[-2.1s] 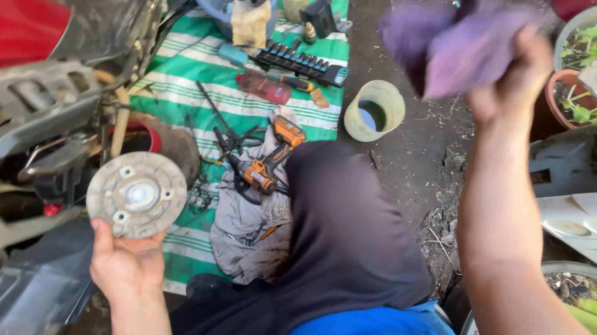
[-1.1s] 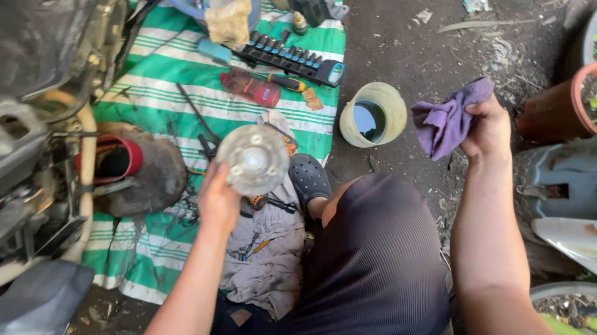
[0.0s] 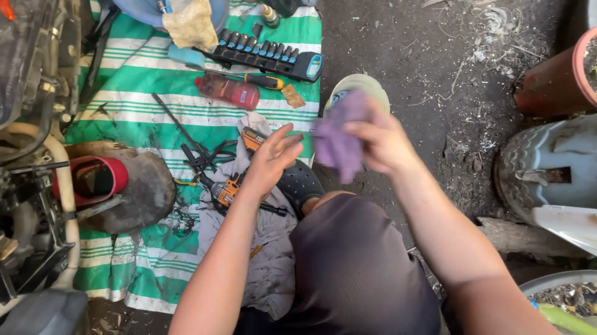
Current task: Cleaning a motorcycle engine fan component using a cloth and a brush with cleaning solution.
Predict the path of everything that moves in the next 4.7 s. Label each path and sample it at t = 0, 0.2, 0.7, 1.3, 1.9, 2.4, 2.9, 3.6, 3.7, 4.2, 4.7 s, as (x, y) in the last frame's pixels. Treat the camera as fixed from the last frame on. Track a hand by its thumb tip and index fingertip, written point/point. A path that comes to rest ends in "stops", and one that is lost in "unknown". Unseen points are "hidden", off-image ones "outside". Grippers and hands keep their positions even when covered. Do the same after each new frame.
round off-white finned engine fan: (340, 98) (340, 98) (343, 117) (345, 121) (345, 110) (349, 120) (345, 108) (360, 93) (360, 98) (375, 80) (386, 69)
purple cloth: (340, 138) (248, 158) (184, 256) (188, 247) (187, 238) (189, 243) (190, 237) (237, 157) (237, 154) (221, 162) (216, 175)
left hand: (299, 146)/(292, 125) (256, 167)/(242, 145) (189, 259)/(175, 244) (189, 259)/(175, 239) (189, 257)/(171, 234) (190, 258)/(172, 236) (191, 255)/(171, 228) (236, 172)/(214, 141) (242, 162)/(223, 132) (230, 170)/(209, 142) (215, 184)/(188, 146)
right hand: (342, 128)/(342, 99) (272, 144)/(262, 118) (338, 136)/(359, 97) (361, 109)/(362, 108) (370, 92)/(371, 95) (365, 110)/(365, 112) (371, 92)/(370, 87) (382, 101)/(389, 93) (378, 105)/(386, 98) (395, 89)/(405, 84) (408, 86)/(413, 83)

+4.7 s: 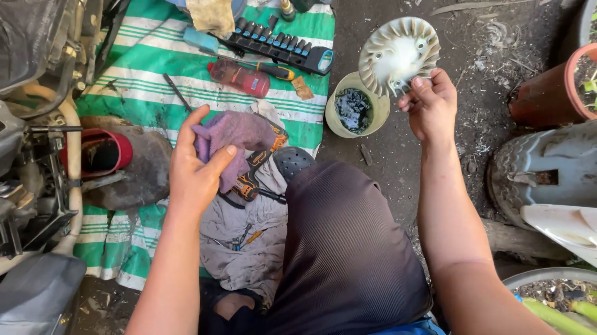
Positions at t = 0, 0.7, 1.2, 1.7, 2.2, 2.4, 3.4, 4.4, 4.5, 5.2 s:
round off-white finned engine fan: (399, 56) (378, 64) (375, 69) (327, 96) (75, 309) (49, 309) (42, 285) outside outside (33, 313)
purple cloth: (233, 141) (209, 171) (175, 264) (143, 305) outside outside (90, 250) (8, 332) outside (93, 289)
left hand: (232, 150)/(209, 111) (207, 177)/(192, 145) (170, 268)/(181, 252) (131, 295)/(142, 276) outside/(94, 294) outside/(62, 288) outside/(17, 283) outside outside outside
right hand: (416, 77)/(420, 75) (396, 79)/(402, 72) (390, 87)/(397, 77) (339, 88)/(337, 72) (122, 303)/(121, 289) (118, 312)/(118, 306) (95, 242)/(80, 242) (3, 326)/outside outside (53, 255)/(45, 248)

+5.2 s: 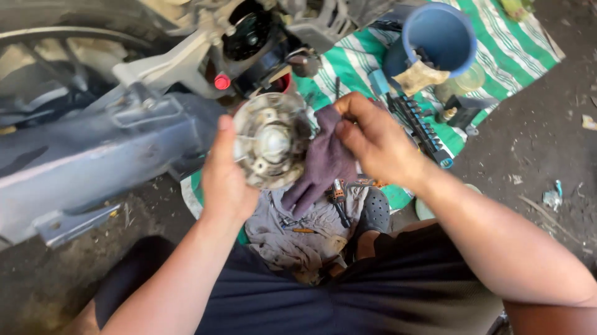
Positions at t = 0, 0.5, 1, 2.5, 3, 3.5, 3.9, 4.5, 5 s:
round off-white finned engine fan: (271, 140) (262, 144) (258, 149) (249, 168) (279, 181) (301, 191) (443, 180) (451, 184) (461, 196)
purple cloth: (322, 163) (465, 80) hidden (295, 66) (295, 66) (295, 66) (295, 66) hidden hidden
orange-handled paintbrush: hidden hidden hidden hidden outside (421, 106) (457, 216) (506, 225) (529, 218)
left hand: (225, 119)/(252, 104) (211, 121)/(242, 111) (205, 126)/(235, 117) (198, 131)/(231, 130) unknown
right hand: (344, 124)/(337, 115) (480, 56)/(493, 43) unknown

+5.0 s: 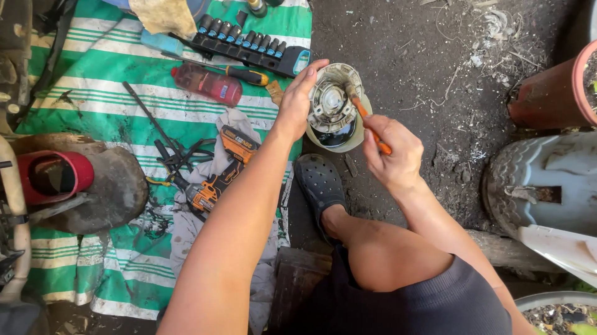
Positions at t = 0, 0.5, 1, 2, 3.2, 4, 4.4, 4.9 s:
orange-handled paintbrush: (366, 117) (358, 120) (369, 120) (385, 127) (380, 108) (396, 95) (403, 93) (395, 97)
left hand: (314, 69)/(329, 62) (320, 76)/(333, 66) (318, 75)/(332, 65) (308, 60)/(323, 59) (324, 65)/(333, 56) (331, 66)/(342, 59) (327, 63)/(340, 59) (324, 63)/(337, 57)
right hand: (370, 130)/(364, 123) (366, 130)/(359, 120) (370, 124)/(363, 114) (402, 135)/(391, 129) (393, 109)/(388, 105) (409, 97)/(402, 92) (421, 92)/(412, 92) (407, 97)/(398, 95)

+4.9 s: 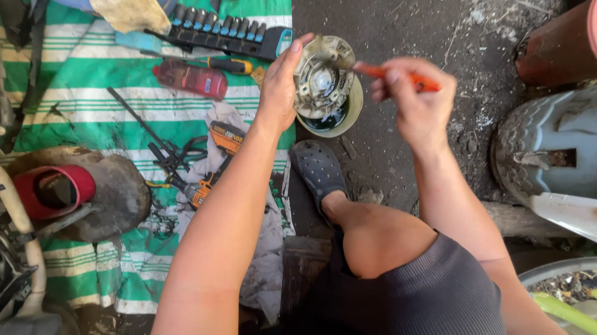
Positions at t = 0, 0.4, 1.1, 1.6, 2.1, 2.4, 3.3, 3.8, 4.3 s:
round off-white finned engine fan: (324, 77) (314, 76) (301, 78) (323, 84) (324, 86) stops
orange-handled paintbrush: (378, 72) (400, 75) (345, 116) (383, 72) (386, 70) (380, 84) (372, 89) (370, 98) (374, 97)
left hand: (298, 44)/(314, 34) (288, 47)/(301, 41) (266, 54)/(280, 44) (295, 60)/(309, 49) (297, 64)/(311, 52) (300, 69)/(314, 51) (300, 55)/(320, 49) stops
right hand: (391, 70)/(381, 69) (420, 66)/(411, 71) (344, 118)/(332, 118) (400, 75)/(391, 68) (405, 75)/(396, 69) (391, 93)/(380, 86) (378, 98)/(373, 91) (372, 100)/(365, 92) (376, 97)/(368, 91)

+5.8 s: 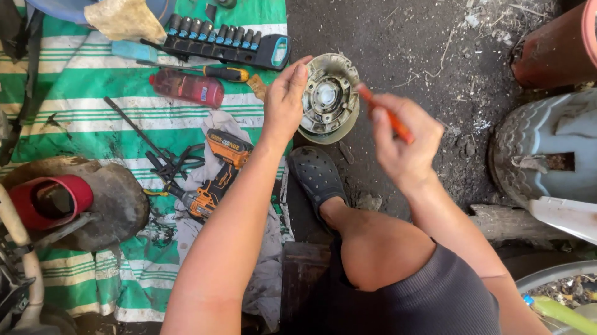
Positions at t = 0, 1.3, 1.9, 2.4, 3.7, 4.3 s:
round off-white finned engine fan: (328, 94) (313, 88) (306, 86) (325, 98) (327, 99) (331, 99)
orange-handled paintbrush: (377, 106) (374, 109) (363, 121) (347, 121) (387, 84) (376, 105)
left hand: (302, 70)/(312, 59) (285, 73)/(289, 59) (273, 71)/(276, 51) (314, 99)/(313, 73) (299, 106)/(323, 64) (303, 104)/(319, 61)
right hand: (381, 107)/(373, 99) (385, 108)/(375, 108) (365, 125)/(351, 112) (344, 125)/(336, 114) (397, 83)/(386, 79) (374, 104)/(365, 99)

